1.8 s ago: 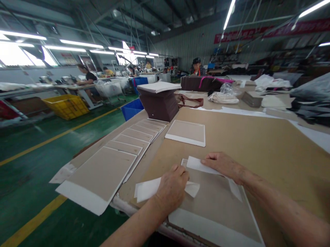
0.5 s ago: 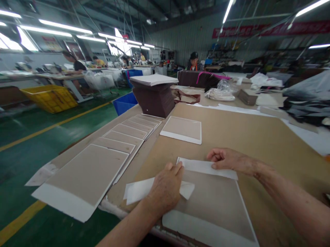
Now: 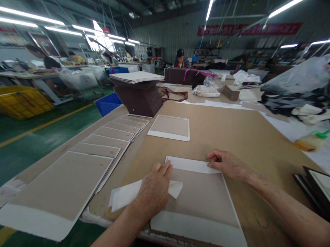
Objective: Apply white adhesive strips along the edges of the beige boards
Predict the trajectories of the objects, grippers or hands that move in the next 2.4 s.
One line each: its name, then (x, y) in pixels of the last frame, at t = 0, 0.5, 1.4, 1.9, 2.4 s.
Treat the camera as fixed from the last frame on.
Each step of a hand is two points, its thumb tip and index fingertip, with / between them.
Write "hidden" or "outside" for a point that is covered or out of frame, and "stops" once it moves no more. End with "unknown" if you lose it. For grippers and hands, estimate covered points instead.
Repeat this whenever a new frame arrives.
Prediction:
bunch of white strips: (142, 193) (141, 192) (138, 192) (136, 204) (139, 176)
left hand: (163, 184)/(171, 167) (161, 185)/(170, 167) (158, 184)/(170, 167) (161, 185)/(169, 174) (160, 174)/(169, 169)
right hand: (209, 165)/(210, 162) (209, 164)/(210, 163) (214, 191)/(221, 169) outside/(196, 200) (199, 204)/(195, 178)

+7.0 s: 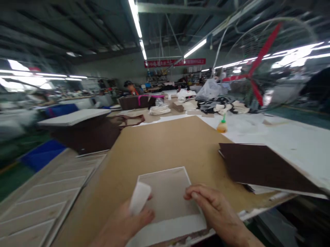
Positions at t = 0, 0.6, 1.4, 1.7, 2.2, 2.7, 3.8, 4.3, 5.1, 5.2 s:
bunch of white strips: hidden (158, 207) (152, 198) (148, 201) (149, 198) (88, 220) (129, 218) stops
white adhesive strip: hidden hidden (163, 190) (159, 194) (160, 205) (200, 165) (158, 178) (156, 178) (161, 176) (161, 176)
right hand: (193, 194)/(185, 198) (169, 185)/(173, 192) (168, 182)/(171, 191) (167, 177)/(166, 177) (168, 177)/(169, 180) (185, 145)/(189, 149) (149, 176)/(153, 178) (149, 176)/(153, 177) (176, 170)/(178, 169) (177, 171)/(179, 168)

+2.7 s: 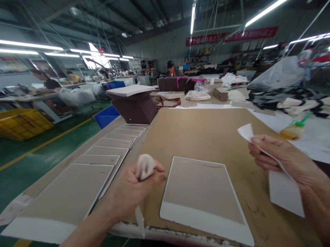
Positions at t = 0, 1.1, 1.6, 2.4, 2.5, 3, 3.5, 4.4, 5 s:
beige board with white border: (202, 194) (202, 194) (202, 194) (202, 194) (202, 194) (202, 194) (202, 194) (202, 194) (193, 197)
bunch of white strips: (143, 178) (164, 187) (164, 186) (164, 186) (163, 185) (163, 184) (160, 184) (167, 184) (161, 181)
white adhesive strip: (276, 175) (195, 164) (194, 164) (198, 163) (198, 163) (198, 163) (195, 162) (200, 164) (196, 164)
left hand: (163, 171)/(161, 170) (175, 183)/(178, 178) (173, 183)/(179, 176) (169, 182)/(178, 177) (169, 181)/(178, 177) (169, 182)/(177, 178) (169, 182)/(177, 178) (165, 187)/(172, 180) (179, 168)/(175, 177)
right hand: (250, 141)/(253, 148) (185, 159)/(189, 161) (185, 158)/(188, 161) (216, 164)/(217, 162) (216, 165)/(218, 163) (217, 165)/(218, 163) (201, 171)/(200, 159) (218, 240)/(215, 196) (214, 238)/(213, 198)

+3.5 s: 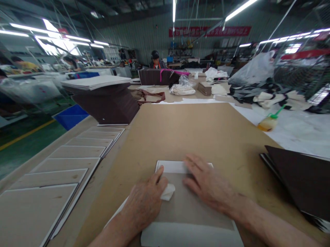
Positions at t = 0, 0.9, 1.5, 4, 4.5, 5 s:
beige board with white border: (187, 206) (187, 206) (182, 213) (325, 185) outside outside
bunch of white strips: (142, 200) (149, 201) (140, 202) (249, 193) (285, 205) (298, 211)
white adhesive strip: (181, 167) (187, 170) (183, 170) (321, 160) (320, 159) (322, 158)
left hand: (152, 195)/(162, 188) (146, 206)/(156, 194) (162, 181)/(159, 190) (275, 171)/(262, 168) (317, 186)/(295, 175) (328, 197)/(297, 176)
right hand: (189, 177)/(186, 162) outside/(204, 205) outside/(203, 208) outside outside outside

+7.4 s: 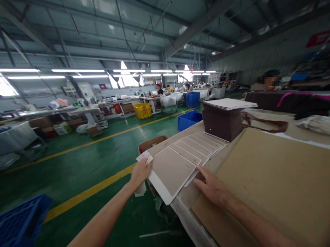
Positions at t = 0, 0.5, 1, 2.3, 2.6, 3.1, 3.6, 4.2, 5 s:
beige board with white border: (170, 172) (169, 172) (170, 172) outside outside stops
bunch of white strips: (142, 177) (142, 178) (143, 179) outside outside outside outside outside outside
left hand: (153, 163)/(150, 160) (152, 164)/(151, 161) (150, 163)/(150, 161) outside outside outside outside outside outside
right hand: (196, 180)/(196, 167) (193, 179)/(193, 167) (192, 172)/(194, 167) outside outside outside outside outside outside

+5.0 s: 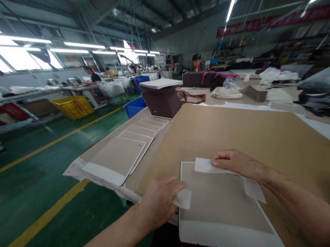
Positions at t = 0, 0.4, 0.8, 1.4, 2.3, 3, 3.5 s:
bunch of white strips: (178, 200) (165, 199) (166, 198) (165, 196) (163, 195) stops
white adhesive strip: (229, 172) (206, 167) (205, 167) (204, 168) (209, 164) (208, 166) (207, 166)
left hand: (178, 193)/(183, 191) (182, 191)/(188, 187) (183, 190)/(187, 186) (182, 192)/(188, 174) (181, 190)/(189, 173) (180, 188)/(188, 173) (179, 187)/(188, 173)
right hand: (215, 160)/(220, 166) (193, 162)/(198, 166) (194, 163)/(199, 167) (195, 164)/(198, 167) (220, 164)/(216, 160) (228, 164)/(230, 164) (229, 166)/(231, 165)

